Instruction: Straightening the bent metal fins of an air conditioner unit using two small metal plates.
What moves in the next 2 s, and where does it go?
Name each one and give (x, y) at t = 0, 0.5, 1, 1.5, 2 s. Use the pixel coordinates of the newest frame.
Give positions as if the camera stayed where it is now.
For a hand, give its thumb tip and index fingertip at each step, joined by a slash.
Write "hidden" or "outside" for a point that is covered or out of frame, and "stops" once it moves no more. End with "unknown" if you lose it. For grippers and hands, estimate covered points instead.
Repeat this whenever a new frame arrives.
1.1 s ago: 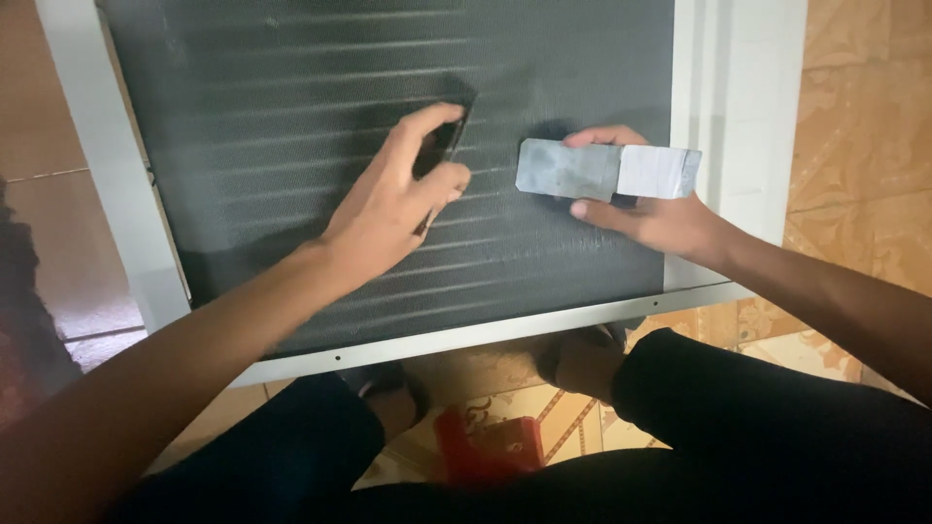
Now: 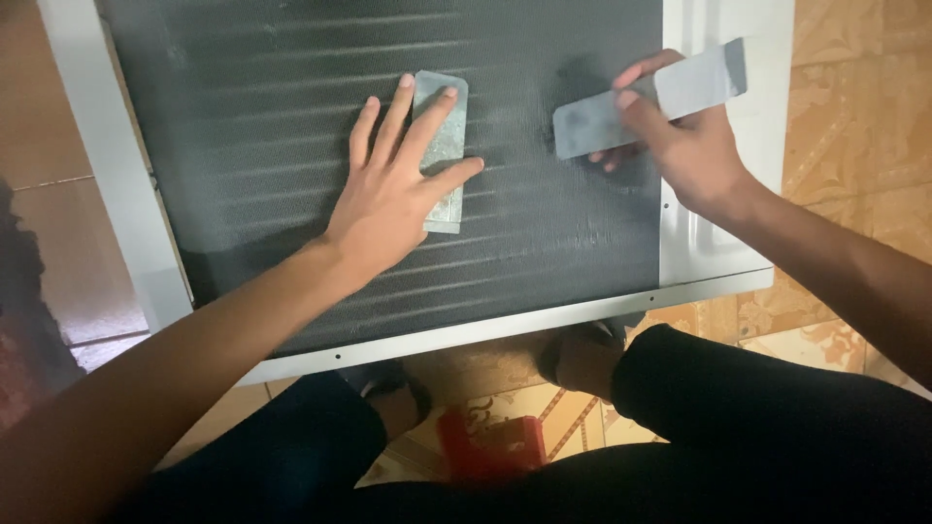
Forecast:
long gray metal plate with white band: (650, 100) (646, 103) (630, 133) (737, 49) (730, 91)
right hand: (619, 91)/(620, 83) (618, 100)/(622, 85) (575, 158)/(591, 115) (681, 71)/(680, 47) (681, 85)/(678, 82)

